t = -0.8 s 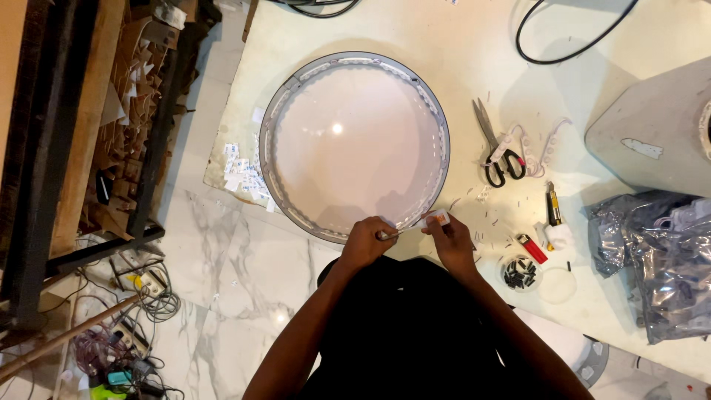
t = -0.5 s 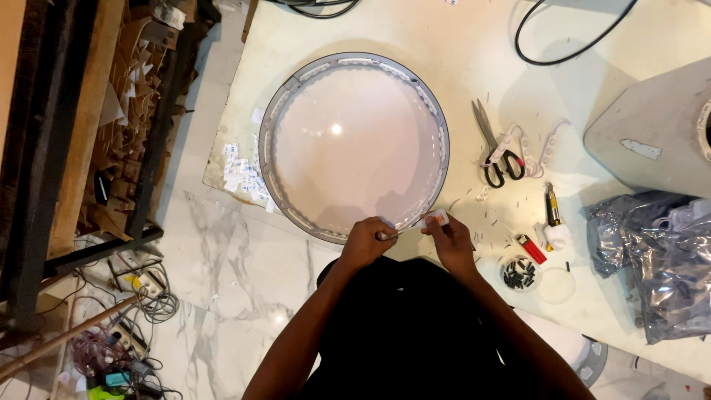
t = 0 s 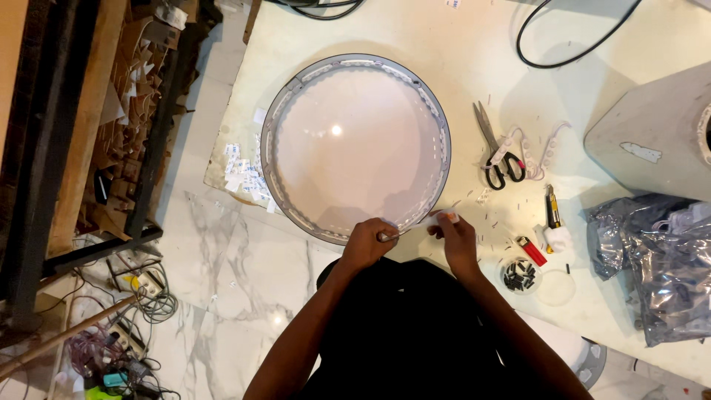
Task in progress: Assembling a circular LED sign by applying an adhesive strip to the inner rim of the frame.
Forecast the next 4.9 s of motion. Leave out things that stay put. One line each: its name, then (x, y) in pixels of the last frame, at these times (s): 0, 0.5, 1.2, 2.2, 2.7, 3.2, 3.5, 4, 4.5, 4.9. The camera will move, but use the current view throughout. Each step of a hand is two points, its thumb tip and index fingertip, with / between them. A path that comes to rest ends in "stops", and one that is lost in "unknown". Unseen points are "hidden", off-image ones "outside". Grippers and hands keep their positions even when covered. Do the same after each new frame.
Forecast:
right hand: (440, 214)/(431, 218) (460, 212)/(446, 210) (467, 211)/(453, 208) (468, 208)/(454, 206) (467, 207)/(453, 206) (467, 208)/(454, 205) (463, 209)/(449, 207) (436, 214)/(427, 217) (432, 216)/(425, 222) (431, 215)/(425, 226)

